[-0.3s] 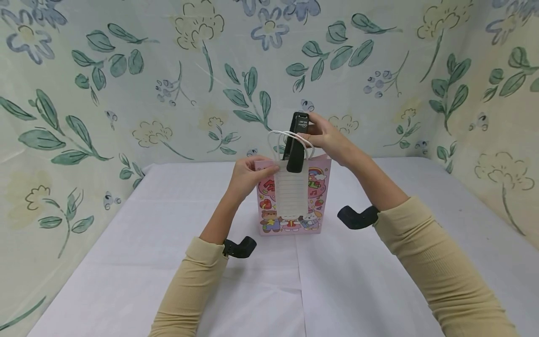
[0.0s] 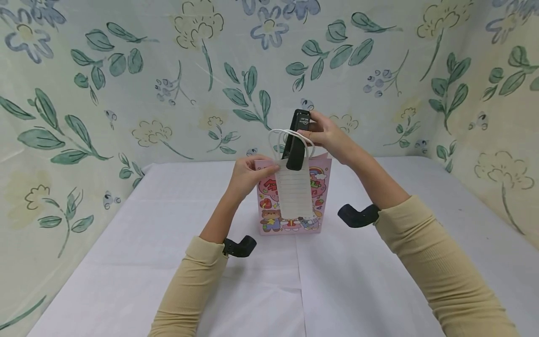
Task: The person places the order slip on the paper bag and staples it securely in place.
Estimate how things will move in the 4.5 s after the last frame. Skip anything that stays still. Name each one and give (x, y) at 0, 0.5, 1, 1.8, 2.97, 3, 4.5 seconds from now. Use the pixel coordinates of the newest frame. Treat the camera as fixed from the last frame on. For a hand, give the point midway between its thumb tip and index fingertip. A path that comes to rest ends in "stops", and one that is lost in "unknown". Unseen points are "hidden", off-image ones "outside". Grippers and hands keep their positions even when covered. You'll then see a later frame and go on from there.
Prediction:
black stapler: (297, 139) (297, 144) (298, 140) (298, 141) (303, 130) (302, 131) (296, 142)

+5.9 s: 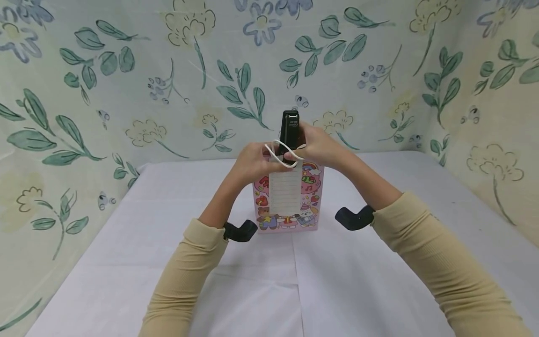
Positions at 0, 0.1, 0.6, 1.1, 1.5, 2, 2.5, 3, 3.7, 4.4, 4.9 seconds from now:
black stapler: (289, 137) (289, 137) (289, 136) (293, 137) (294, 134) (302, 130) (313, 130) (336, 136) (359, 169) (369, 196) (372, 210)
left hand: (292, 162) (291, 163) (291, 164) (280, 161) (274, 163) stops
right hand: (291, 144) (291, 143) (291, 143) (295, 142) (296, 133) (310, 120) (320, 117) (346, 131) (370, 168) (379, 194) (383, 210)

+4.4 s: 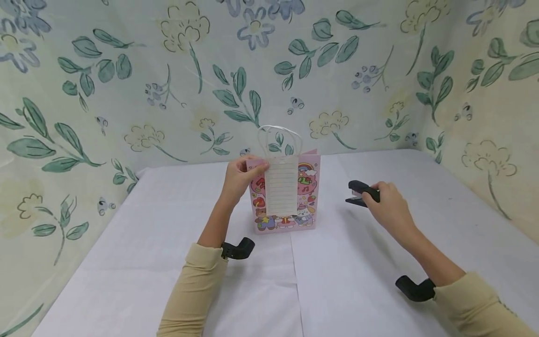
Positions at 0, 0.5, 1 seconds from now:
black stapler: (365, 195) (368, 208) (366, 219)
right hand: (374, 192) (379, 208) (379, 221)

